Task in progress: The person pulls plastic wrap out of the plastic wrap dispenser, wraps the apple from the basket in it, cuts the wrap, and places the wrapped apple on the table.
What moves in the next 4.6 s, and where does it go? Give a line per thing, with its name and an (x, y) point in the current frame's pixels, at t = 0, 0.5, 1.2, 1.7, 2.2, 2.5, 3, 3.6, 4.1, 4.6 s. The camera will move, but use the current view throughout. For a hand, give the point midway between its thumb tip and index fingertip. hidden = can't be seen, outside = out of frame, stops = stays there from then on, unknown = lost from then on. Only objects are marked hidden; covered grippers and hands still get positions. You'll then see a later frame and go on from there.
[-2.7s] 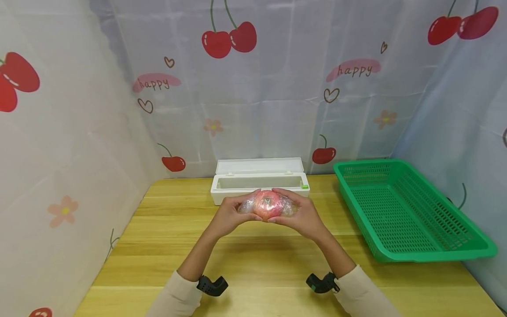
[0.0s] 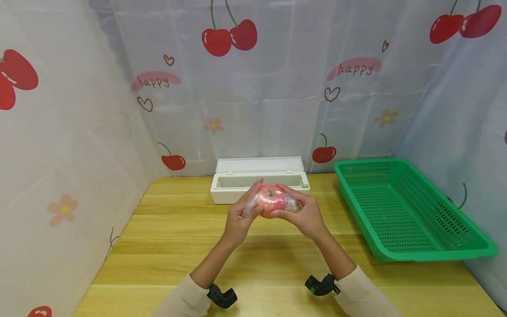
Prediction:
left hand: (264, 195) (250, 189) (256, 190) (254, 192) (252, 189) (252, 190) (259, 190) (267, 194) stops
right hand: (277, 198) (276, 200) (273, 204) (270, 205) (272, 202) (271, 202) (274, 201) (273, 204) stops

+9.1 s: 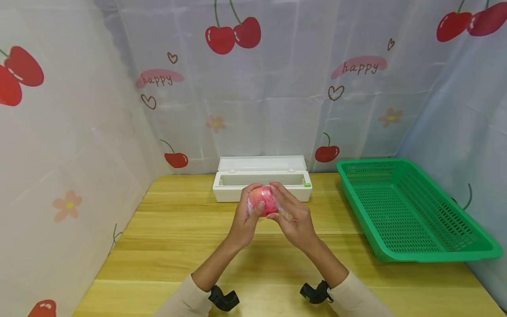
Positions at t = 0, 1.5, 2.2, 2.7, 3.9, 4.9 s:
right hand: (272, 202) (270, 203) (270, 203) (269, 203) (270, 202) (279, 189)

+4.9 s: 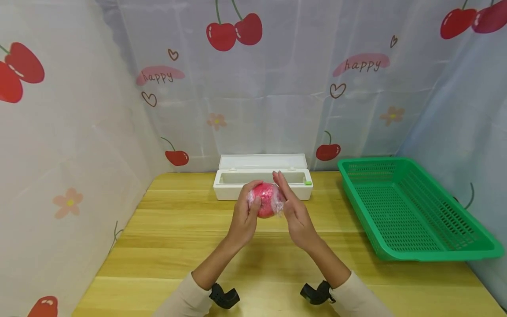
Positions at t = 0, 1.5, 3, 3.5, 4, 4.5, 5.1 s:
left hand: (265, 191) (265, 188) (265, 193) (254, 182) (257, 189) (257, 187) (260, 192)
right hand: (280, 188) (274, 194) (270, 199) (268, 202) (266, 203) (270, 198) (275, 193)

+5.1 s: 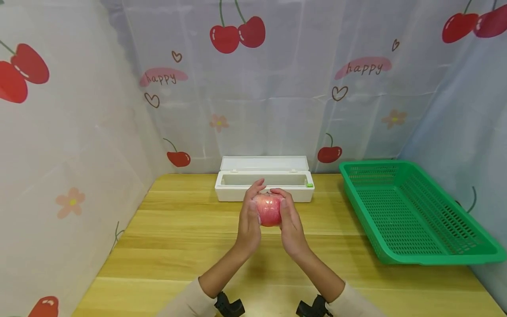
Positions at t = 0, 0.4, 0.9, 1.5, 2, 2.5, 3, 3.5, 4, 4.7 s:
left hand: (262, 194) (262, 195) (261, 188) (259, 191) (255, 191) (254, 187) (253, 193) (269, 196) (271, 200) (276, 203)

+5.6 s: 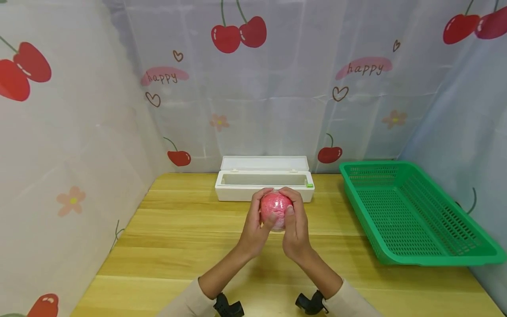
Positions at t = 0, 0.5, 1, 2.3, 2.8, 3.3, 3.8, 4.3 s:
red apple in plastic wrap: (276, 210) (267, 203) (270, 201) stops
left hand: (278, 200) (268, 194) (272, 195) (272, 198) (271, 193) (272, 194) (273, 198) (270, 193)

